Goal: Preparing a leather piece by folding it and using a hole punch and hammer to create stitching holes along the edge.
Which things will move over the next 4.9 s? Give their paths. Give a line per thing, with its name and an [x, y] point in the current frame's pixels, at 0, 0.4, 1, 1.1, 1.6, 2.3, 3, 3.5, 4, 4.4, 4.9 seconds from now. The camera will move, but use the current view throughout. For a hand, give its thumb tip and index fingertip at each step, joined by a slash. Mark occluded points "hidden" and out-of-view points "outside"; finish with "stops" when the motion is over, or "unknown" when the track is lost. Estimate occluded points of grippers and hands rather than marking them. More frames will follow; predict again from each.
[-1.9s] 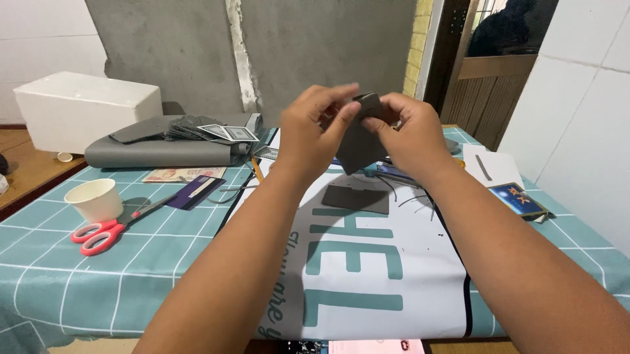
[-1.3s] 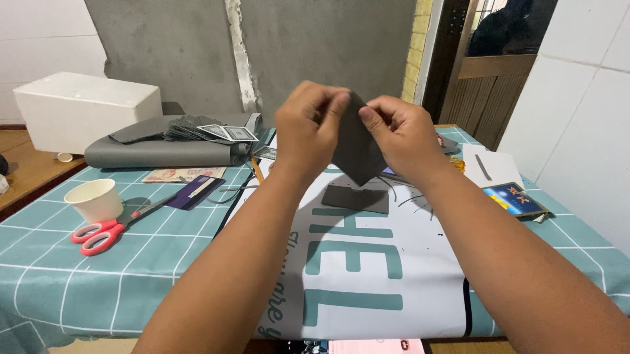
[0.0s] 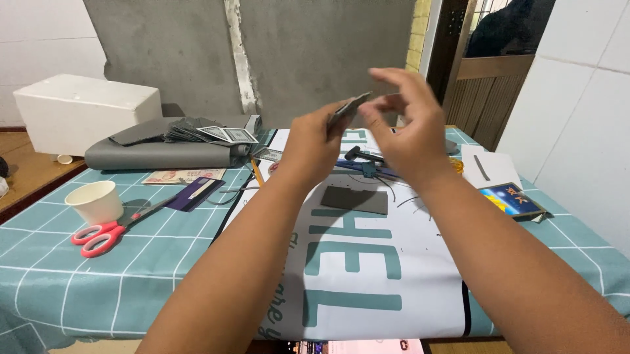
folded gray leather pouch: [345, 111] [334, 108] [341, 113] [344, 119] [348, 129] [351, 127] [364, 123] [366, 125] [368, 129] [350, 132] [353, 127]
small blue sandpaper piece: [369, 169] [367, 173] [388, 112] [388, 109] [367, 120] [368, 120] [405, 110] [401, 110] [387, 108] [366, 124] [360, 104]
left hand: [351, 119]/[353, 109] [334, 114]/[334, 102] [339, 120]/[344, 108] [347, 124]/[351, 113] [358, 132]/[364, 136] [358, 131]/[365, 129] [360, 127]/[371, 118] [359, 132]/[372, 122] [362, 134]/[372, 126] [357, 133]/[364, 129] [357, 132]/[364, 130]
right hand: [363, 104]/[374, 71] [367, 175]/[377, 157] [396, 105]/[399, 104] [394, 97]/[394, 96] [367, 98]/[369, 105] [367, 102]/[370, 103] [410, 92]/[412, 94] [408, 91]/[408, 95] [389, 90]/[394, 95] [370, 99]/[374, 109] [364, 105]/[373, 105]

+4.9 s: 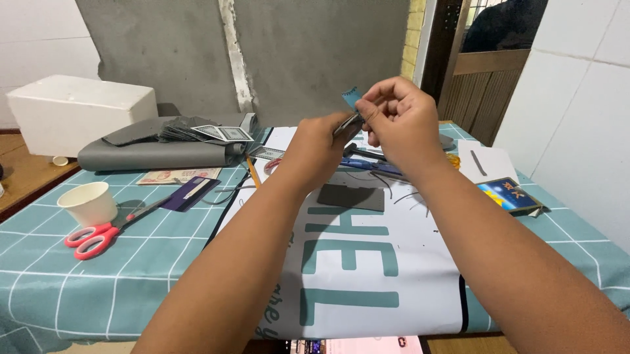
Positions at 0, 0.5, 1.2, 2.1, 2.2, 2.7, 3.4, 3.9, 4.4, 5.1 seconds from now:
folded gray leather pouch: [346, 124] [356, 122] [354, 121] [355, 114] [354, 117] [352, 117] [341, 125] [342, 125] [341, 126] [352, 124]
small blue sandpaper piece: [352, 99] [380, 97] [368, 87] [392, 94] [389, 81] [388, 90] [342, 101] [346, 99] [342, 103] [365, 98]
left hand: [351, 129]/[359, 126] [350, 131]/[360, 121] [349, 126]/[359, 117] [350, 121]/[359, 110] [349, 122]/[358, 114] [347, 123]/[355, 117] [347, 126]/[354, 123] [349, 127]/[356, 121] [346, 128]/[352, 126] [352, 130]/[359, 124]
right hand: [358, 101]/[366, 100] [387, 96]/[390, 92] [379, 87]/[387, 79] [403, 90]/[413, 84] [399, 82]/[410, 76] [398, 88]/[407, 81] [349, 104]/[358, 95] [353, 103]/[361, 93] [348, 108]/[358, 92] [372, 101]/[382, 87]

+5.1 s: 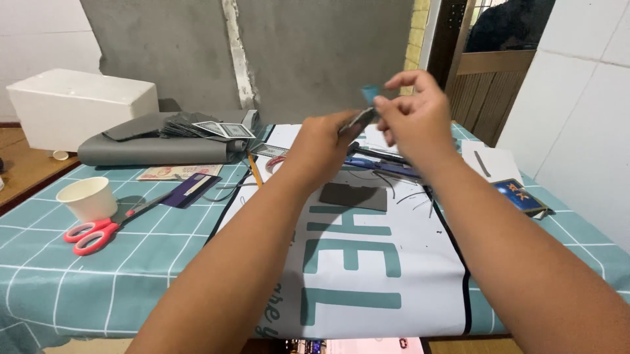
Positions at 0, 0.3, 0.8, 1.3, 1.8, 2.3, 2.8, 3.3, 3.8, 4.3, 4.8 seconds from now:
folded gray leather pouch: [357, 122] [358, 120] [357, 117] [359, 121] [358, 109] [362, 117] [343, 118] stops
small blue sandpaper piece: [371, 95] [376, 82] [377, 82] [385, 80] [404, 92] [389, 78] [392, 74] [383, 94] [397, 81] [369, 87] [366, 92]
left hand: [357, 128]/[364, 122] [353, 126]/[361, 122] [353, 123]/[367, 114] [353, 125]/[363, 118] [357, 113]/[369, 95] [386, 143]/[358, 67] [363, 114]/[356, 102] [357, 111]/[359, 103] [354, 112]/[357, 105] stops
right hand: [378, 99]/[388, 85] [389, 87]/[401, 72] [385, 85]/[397, 75] [394, 81]/[407, 66] [413, 90]/[422, 87] [403, 80]/[408, 70] [402, 75]/[407, 64] [388, 99]/[403, 76] [406, 86]/[421, 64] [377, 94]/[394, 65] [373, 100]/[390, 71]

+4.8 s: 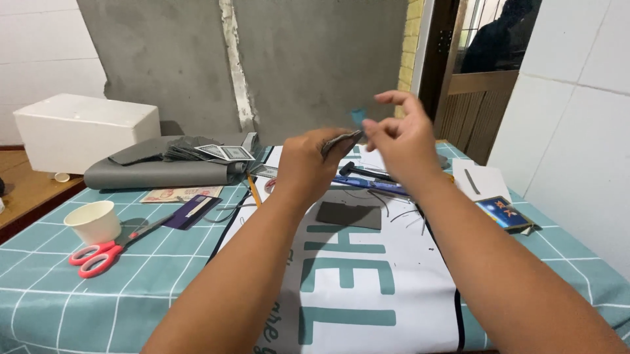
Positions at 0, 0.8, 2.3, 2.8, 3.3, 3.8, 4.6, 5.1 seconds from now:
folded gray leather pouch: [341, 143] [338, 143] [323, 132] stops
small blue sandpaper piece: [358, 119] [354, 123] hidden [361, 185] stops
left hand: [348, 140]/[349, 133] [349, 138]/[351, 131] [324, 133]/[323, 132] [328, 135]/[328, 134] stops
right hand: [365, 126]/[380, 99] [357, 125]/[365, 102] [335, 250]/[327, 207] outside/[300, 265] outside/[300, 271] outside/[301, 276] outside/[300, 272] outside/[300, 273]

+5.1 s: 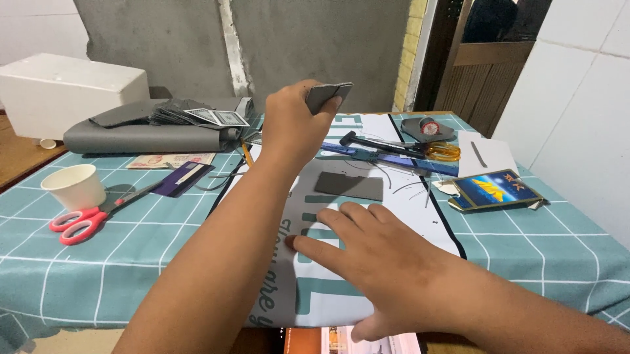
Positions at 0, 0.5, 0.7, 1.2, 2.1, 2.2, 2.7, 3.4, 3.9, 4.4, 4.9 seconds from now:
folded gray leather pouch: [327, 96] [327, 97] [327, 96] [328, 98] [328, 98] [329, 98] [329, 98] [330, 98] [308, 104] [299, 103] [307, 81]
left hand: [332, 99]/[333, 101] [333, 100]/[334, 100] [333, 99]/[333, 100] [336, 100]/[334, 101] [335, 101]/[333, 105] [334, 101]/[334, 102] [335, 100]/[336, 104] [335, 101]/[335, 103] [310, 72]/[306, 79] [270, 77]/[277, 93] [288, 83]/[269, 77]
right hand: [361, 340]/[297, 244] [344, 331]/[298, 244] [329, 325]/[301, 244] [374, 330]/[299, 245] [338, 321]/[299, 241] [355, 327]/[299, 243] [374, 338]/[299, 245] [376, 334]/[300, 246] [371, 346]/[296, 242] [350, 334]/[296, 244] [382, 341]/[296, 245]

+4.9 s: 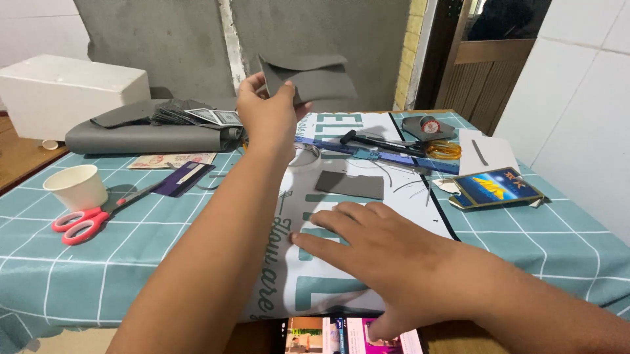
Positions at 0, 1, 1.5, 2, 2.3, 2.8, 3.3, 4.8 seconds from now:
folded gray leather pouch: [307, 81] [294, 80] [299, 81] [317, 86] [303, 85] [308, 80] [301, 85] [337, 152]
left hand: [288, 83]/[270, 76] [274, 88]/[244, 81] [257, 75]/[268, 78] [270, 76]/[252, 78] [258, 79]/[243, 78] [260, 84]/[270, 85] [256, 91]/[268, 89] [361, 162]/[338, 133]
right hand: [384, 340]/[297, 244] [397, 348]/[299, 243] [378, 353]/[295, 242] [342, 337]/[295, 239] [383, 339]/[298, 243] [377, 351]/[296, 246] [344, 336]/[295, 242] [368, 349]/[301, 246]

